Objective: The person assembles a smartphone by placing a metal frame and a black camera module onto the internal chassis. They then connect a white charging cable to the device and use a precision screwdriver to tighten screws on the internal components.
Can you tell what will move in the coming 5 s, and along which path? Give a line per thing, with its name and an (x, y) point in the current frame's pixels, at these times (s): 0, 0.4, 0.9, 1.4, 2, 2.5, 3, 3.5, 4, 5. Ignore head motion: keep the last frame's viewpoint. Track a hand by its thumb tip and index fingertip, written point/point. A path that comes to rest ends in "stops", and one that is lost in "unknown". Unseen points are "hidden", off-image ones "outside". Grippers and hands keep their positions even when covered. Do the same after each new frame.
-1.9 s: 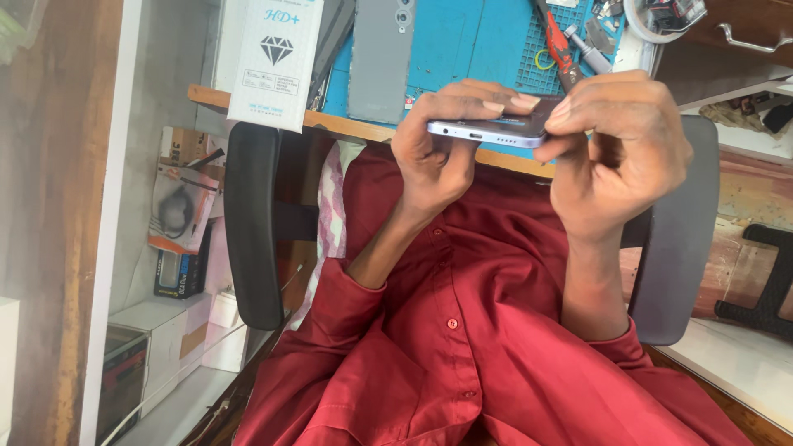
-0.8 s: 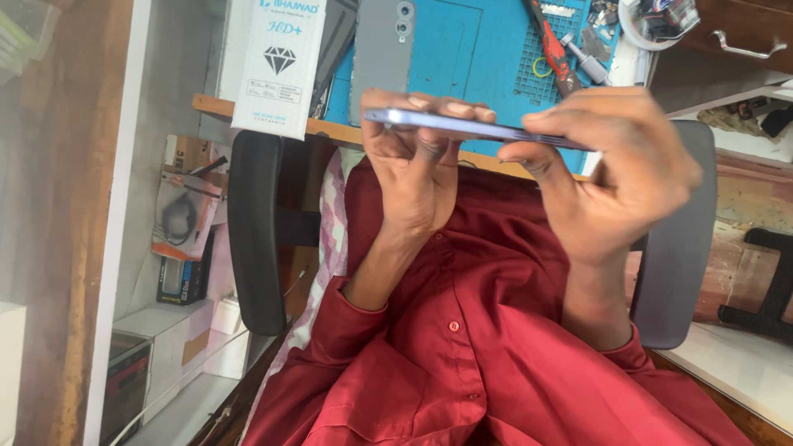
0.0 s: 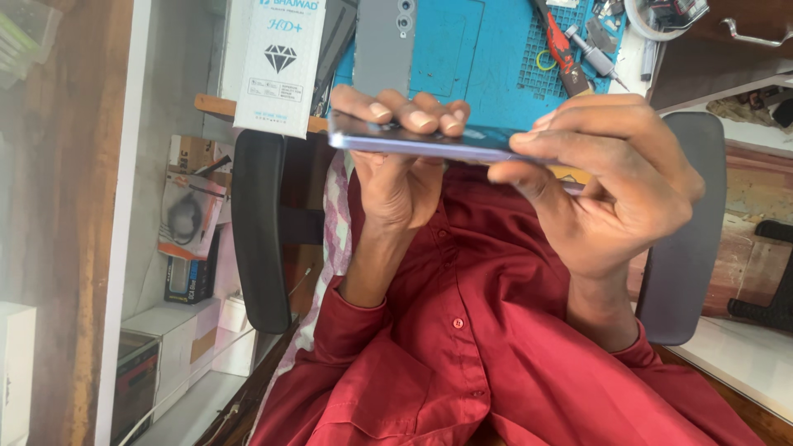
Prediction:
purple smartphone with open back: (446, 145) (431, 158) (446, 101) (551, 76) (489, 139) (474, 142) (458, 129) (422, 122) (500, 138) (516, 159)
left hand: (400, 142)/(378, 120) (373, 148)/(351, 130) (393, 124)/(363, 86) (448, 127)/(422, 86) (467, 119)/(499, 96) (444, 123)/(486, 118) (426, 114)/(455, 102) (426, 141)/(395, 92) (501, 149)/(478, 120) (520, 177)/(482, 146)
right hand: (490, 176)/(536, 139) (513, 203)/(571, 170) (515, 153)/(555, 114) (606, 92)/(600, 67) (553, 98)/(551, 88) (557, 126)/(555, 139) (486, 173)/(500, 140) (498, 168)/(512, 148) (559, 124)/(567, 93) (539, 111)/(563, 72)

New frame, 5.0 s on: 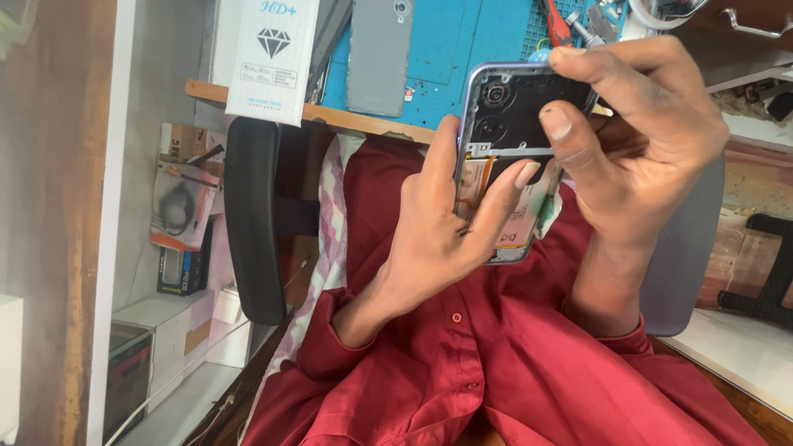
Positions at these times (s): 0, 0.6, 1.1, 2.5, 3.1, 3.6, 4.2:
purple smartphone with open back: (520, 155) (520, 159) (516, 165) (450, 136) (477, 126) (455, 110) (425, 104)
left hand: (523, 174)/(485, 141) (524, 182)/(476, 130) (523, 175)/(493, 151) (424, 134)/(477, 110) (455, 119)/(518, 93) (434, 104)/(487, 89) (405, 103)/(461, 99)
right hand: (545, 105)/(571, 65) (532, 120)/(563, 66) (553, 102)/(579, 48) (444, 280)/(492, 207) (469, 264)/(551, 222) (456, 239)/(493, 214) (783, 193)/(748, 157)

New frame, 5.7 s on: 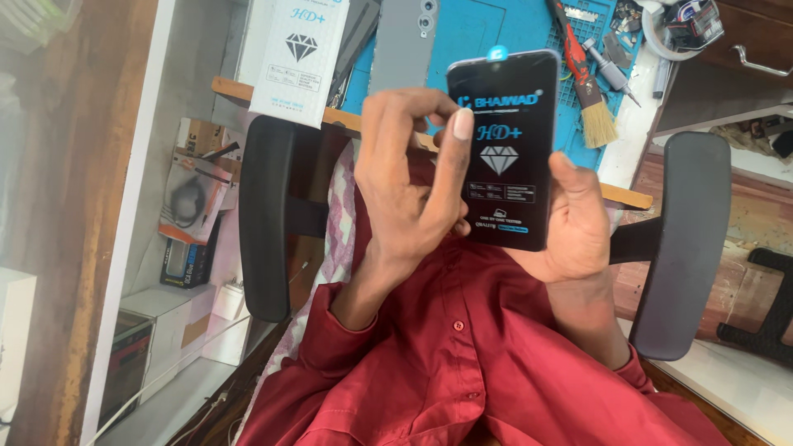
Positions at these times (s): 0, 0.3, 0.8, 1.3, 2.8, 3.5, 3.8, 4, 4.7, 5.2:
purple smartphone with open back: (502, 151) (516, 164) (504, 201) (528, 211) (533, 208) (556, 128) (535, 121) (547, 119) (533, 139) (536, 117)
left hand: (462, 120)/(450, 116) (471, 119)/(455, 67) (533, 163)/(522, 127) (544, 185)/(535, 146) (533, 162)/(519, 136) (326, 93)/(336, 99) (213, 122)/(197, 119) (239, 164)/(246, 171) (268, 201)/(277, 201) (269, 245)/(274, 243)
right hand: (567, 155)/(496, 149) (586, 166)/(494, 156) (576, 213)/(515, 190) (588, 240)/(528, 195) (602, 203)/(501, 188) (602, 124)/(539, 107) (577, 116)/(530, 80) (590, 116)/(537, 89) (598, 138)/(512, 114) (609, 113)/(527, 97)

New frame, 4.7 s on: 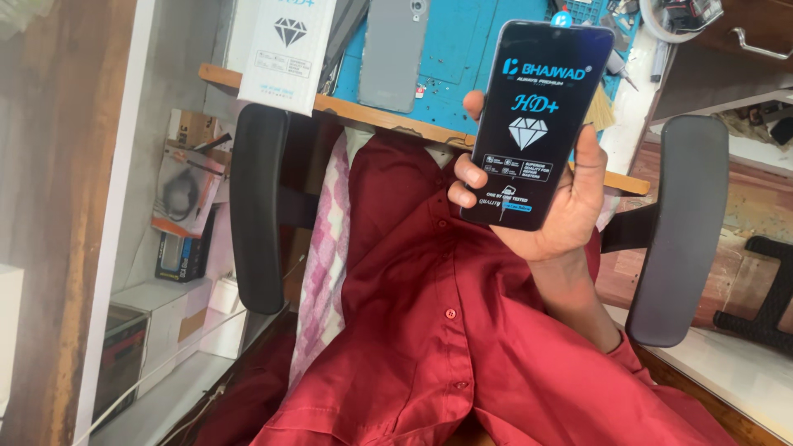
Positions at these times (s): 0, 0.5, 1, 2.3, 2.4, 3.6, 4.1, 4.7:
purple smartphone with open back: (530, 126) (533, 107) (524, 97) (707, 194) (733, 247) (606, 96) (608, 97) (616, 102)
white charging cable: (180, 362) (180, 362) (180, 362) (428, 284) (433, 279) (345, 245) stops
left hand: (264, 193)/(273, 193) (265, 237)/(270, 236) (269, 234)/(273, 234) (349, 318)/(368, 315) (371, 313)/(379, 299) (518, 226)/(534, 194) (514, 203)/(534, 190) (521, 194)/(543, 193)
right hand: (597, 125)/(509, 101) (608, 102)/(525, 85) (587, 103)/(521, 85) outside/(739, 57) outside/(775, 51) (694, 83)/(610, 35) (699, 98)/(615, 52) (710, 114)/(612, 64)

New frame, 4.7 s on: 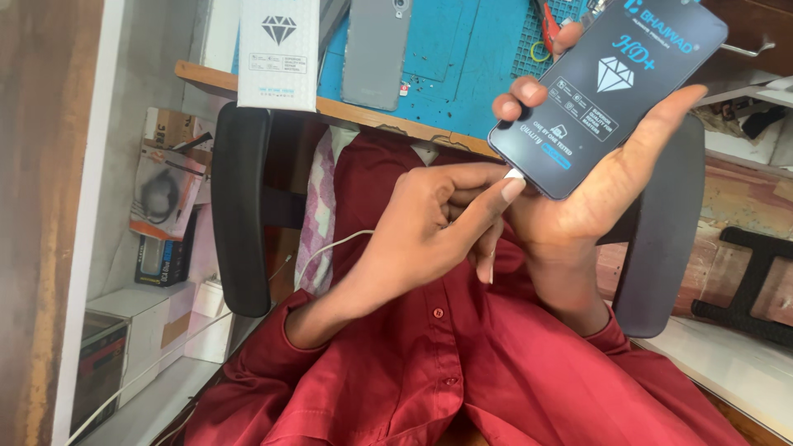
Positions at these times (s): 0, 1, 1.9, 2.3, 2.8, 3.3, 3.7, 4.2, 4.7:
purple smartphone with open back: (605, 89) (569, 70) (523, 26) (490, 4) outside stops
white charging cable: (335, 244) (333, 249) (453, 212) stops
silver precision screwdriver: hidden hidden hidden hidden hidden (569, 67) (582, 10) (425, 23) (431, 38)
grey phone back cover: (375, 47) (375, 47) (375, 47) (375, 47) (375, 47) (375, 47) (380, 13) (377, 3) (376, 1)
left hand: (514, 183)/(535, 182) (497, 147)/(485, 139) (429, 75)/(423, 52) (430, 78)/(440, 66) (348, 157)/(355, 150) (383, 62)/(377, 18) (403, 71)/(402, 18) (392, 62)/(388, 7) (391, 66)/(383, 7)
right hand: (696, 99)/(600, 50) (589, 90)/(638, 32) (536, 28)/outside (505, 9)/outside (527, 7)/outside (566, 54)/(573, 42) outside (424, 14)/outside (431, 37)/outside

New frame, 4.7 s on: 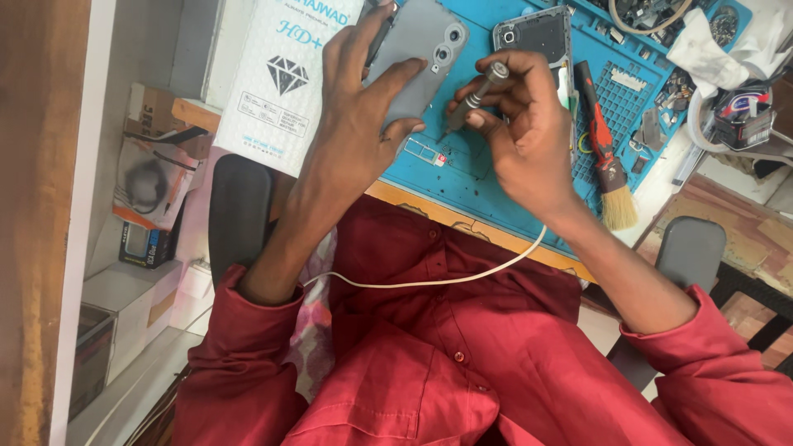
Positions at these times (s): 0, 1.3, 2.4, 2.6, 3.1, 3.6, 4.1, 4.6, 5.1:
silver precision screwdriver: (472, 102) (492, 108) (554, 75) (554, 76) (567, 72) (539, 91) (554, 82) (556, 80) (587, 72)
left hand: (419, 130)/(422, 69) (447, 166)/(461, 115) (498, 150)/(486, 113) (498, 148)/(489, 116) (488, 136)/(486, 119) (455, 97)/(464, 89) (478, 126)/(483, 114) (486, 132)/(485, 118) (489, 126)/(492, 112)
right hand: (475, 116)/(483, 67) (498, 120)/(503, 82) (567, 86)/(609, 10) (564, 88)/(606, 15) (573, 84)/(628, 15) (541, 106)/(563, 41) (551, 95)/(603, 20) (555, 91)/(614, 18) (582, 83)/(659, 20)

